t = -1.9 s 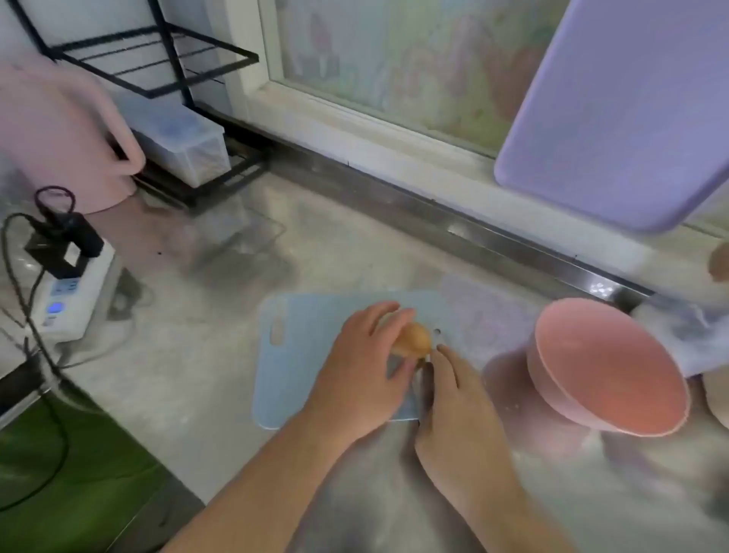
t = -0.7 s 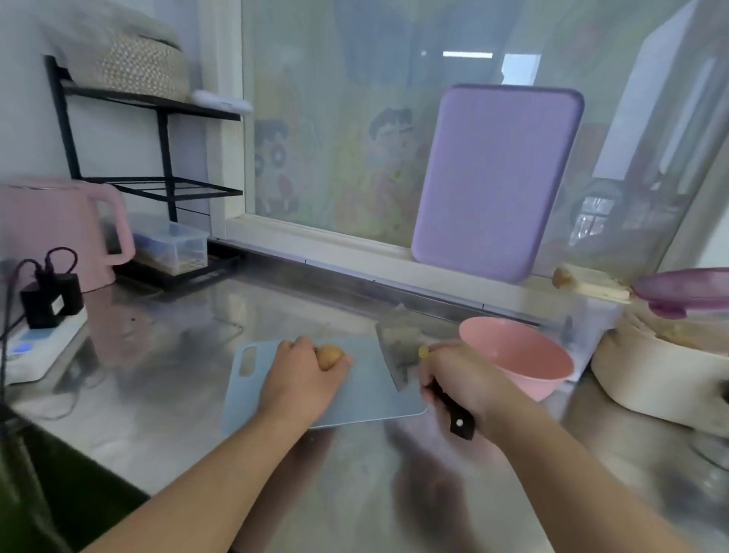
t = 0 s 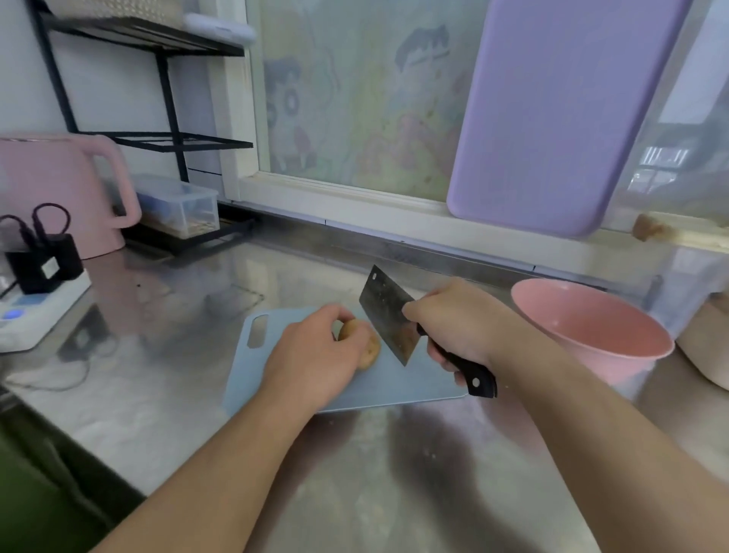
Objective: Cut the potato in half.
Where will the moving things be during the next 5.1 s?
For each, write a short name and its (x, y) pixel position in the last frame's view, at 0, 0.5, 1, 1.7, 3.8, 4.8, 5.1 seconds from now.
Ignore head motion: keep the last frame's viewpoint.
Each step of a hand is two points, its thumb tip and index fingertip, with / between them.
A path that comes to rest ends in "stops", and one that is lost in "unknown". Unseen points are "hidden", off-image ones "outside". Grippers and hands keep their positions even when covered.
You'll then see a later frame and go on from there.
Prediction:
cleaver with black handle: (404, 327) (400, 318) (392, 326) (395, 323) (375, 327) (365, 331) (364, 327)
left hand: (365, 317)/(359, 329) (353, 317)/(359, 328) (350, 314)/(346, 328) (349, 316)/(347, 332) (349, 317)/(343, 331) stops
right hand: (427, 327)/(428, 348) (421, 314)/(419, 327) (409, 316)/(410, 335) (406, 303)/(411, 319) (399, 346)/(394, 358) (368, 333)/(374, 348) (371, 332)/(374, 347)

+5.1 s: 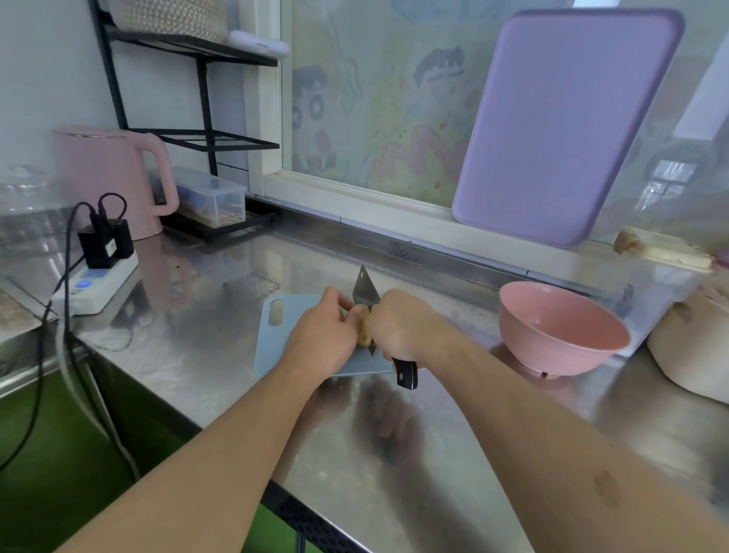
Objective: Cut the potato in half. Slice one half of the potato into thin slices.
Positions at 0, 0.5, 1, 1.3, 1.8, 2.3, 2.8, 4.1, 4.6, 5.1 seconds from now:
cleaver with black handle: (372, 311) (367, 305) (399, 309) (410, 299) (416, 301) (429, 300) (423, 312) (412, 315) stops
potato: (362, 327) (362, 327) (362, 327) (370, 326) (344, 322) (319, 317) stops
potato half: hidden hidden (388, 329) (388, 329) (388, 329) (377, 316) (384, 338) stops
left hand: (358, 301)/(354, 311) (357, 305)/(354, 311) (355, 302)/(361, 310) (378, 308)/(361, 324) (346, 307)/(340, 291) (379, 316)/(371, 322) (373, 324)/(367, 330) (386, 333)/(384, 305) (382, 330)/(382, 313) (381, 331)/(381, 322)
right hand: (377, 316)/(380, 327) (367, 320)/(371, 326) (415, 295)/(406, 314) (422, 288)/(415, 310) (429, 291)/(422, 308) (440, 293)/(435, 305) (432, 302)/(433, 316) (430, 314)/(423, 332) (429, 308)/(427, 324) (428, 312)/(423, 331)

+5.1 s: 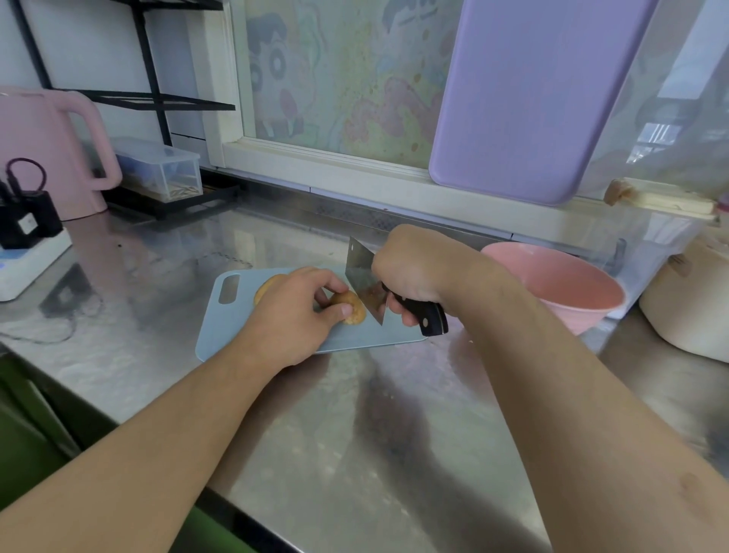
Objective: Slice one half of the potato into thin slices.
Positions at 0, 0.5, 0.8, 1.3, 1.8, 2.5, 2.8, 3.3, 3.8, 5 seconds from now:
cleaver with black handle: (377, 285) (378, 286) (376, 286) (377, 286) (376, 288) (362, 281) (373, 276) (368, 287) (368, 286) (374, 281)
right hand: (396, 276)/(389, 298) (393, 273)/(390, 298) (395, 274)/(389, 301) (397, 273)/(391, 298) (395, 274)/(388, 303) (373, 293)/(367, 307) (399, 274)/(392, 298) (384, 284)/(382, 306) (377, 278)/(378, 304) (390, 270)/(388, 289)

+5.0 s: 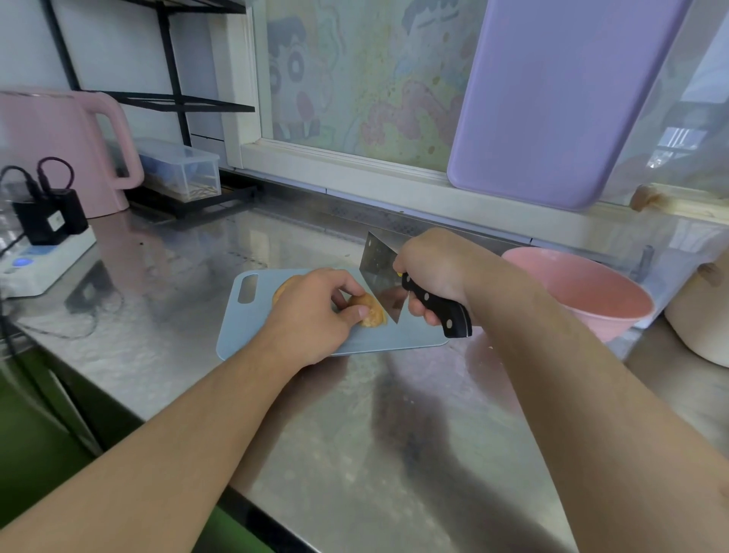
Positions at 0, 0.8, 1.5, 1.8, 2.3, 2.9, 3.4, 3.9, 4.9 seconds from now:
cleaver with black handle: (395, 284) (393, 287) (383, 295) (373, 288) (390, 285) (391, 281) (389, 282) (392, 281) (404, 269)
left hand: (365, 305)/(366, 301) (367, 305)/(366, 301) (367, 306)/(364, 298) (366, 307)/(364, 302) (365, 307)/(362, 299) (365, 306)/(362, 299) (366, 308)/(362, 300) (364, 307)/(362, 301) (367, 306)/(378, 289)
right hand: (411, 273)/(410, 293) (405, 278)/(404, 303) (398, 285)/(396, 307) (386, 301)/(390, 310) (408, 285)/(399, 312) (401, 273)/(400, 295) (395, 271)/(401, 297) (400, 269)/(404, 291) (407, 260)/(418, 279)

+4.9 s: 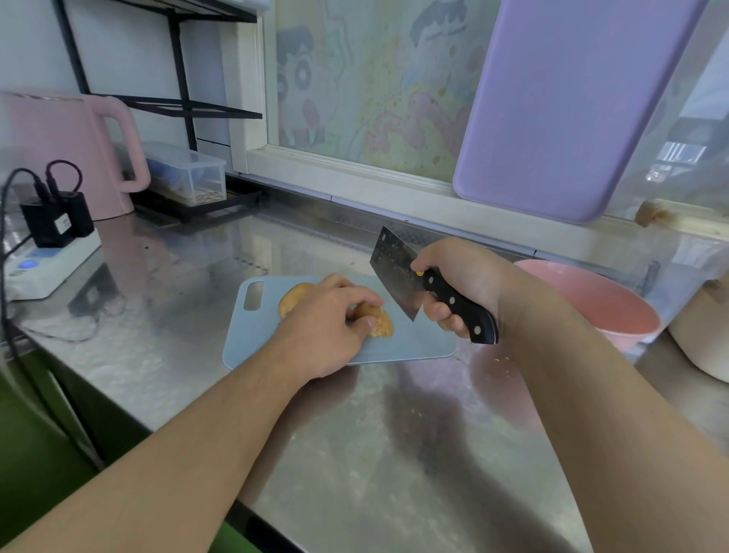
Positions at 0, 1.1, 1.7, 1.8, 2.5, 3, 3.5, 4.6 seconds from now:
cleaver with black handle: (412, 280) (396, 297) (382, 299) (382, 300) (384, 308) (388, 301) (398, 282) (380, 305)
left hand: (373, 315)/(384, 299) (369, 314)/(367, 311) stops
right hand: (416, 272)/(427, 290) (408, 291)/(407, 318) (402, 300)/(399, 326) (406, 302)/(399, 323) (398, 310)/(396, 331) (393, 293)/(395, 320) (403, 272)/(408, 300) (392, 306)/(389, 331)

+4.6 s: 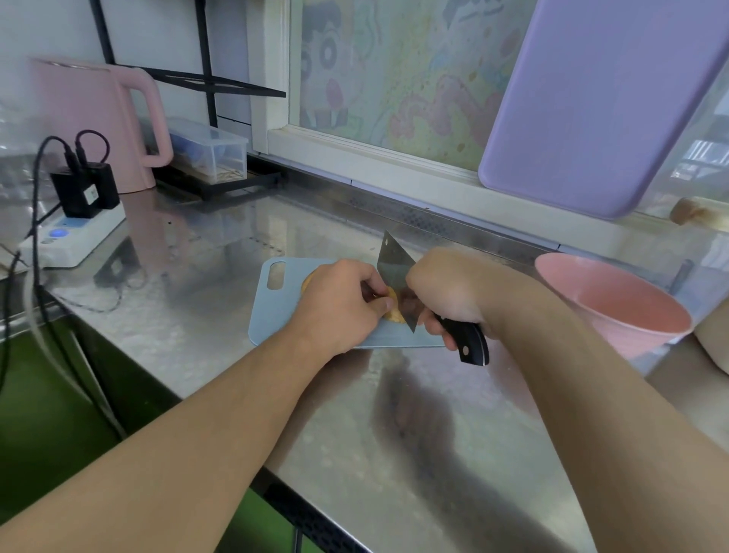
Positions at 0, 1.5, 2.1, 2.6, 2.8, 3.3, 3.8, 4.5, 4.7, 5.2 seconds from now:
cleaver with black handle: (408, 290) (419, 274) (413, 285) (409, 292) (407, 294) (403, 294) (409, 291) (406, 285) (404, 287) (396, 289)
left hand: (390, 299)/(387, 297) (384, 298)/(386, 297) (383, 297)/(386, 300) (383, 297)/(384, 298) (383, 297)/(384, 301) (387, 302)/(385, 301) (383, 300)/(384, 300) (375, 300)/(382, 303) stops
right hand: (420, 291)/(416, 316) (429, 268)/(429, 298) (431, 285)/(428, 309) (423, 301)/(428, 321) (415, 300)/(422, 320) (417, 301)/(412, 321) (417, 288)/(417, 310) (424, 288)/(413, 315) (416, 295)/(414, 320) (416, 297)/(413, 316)

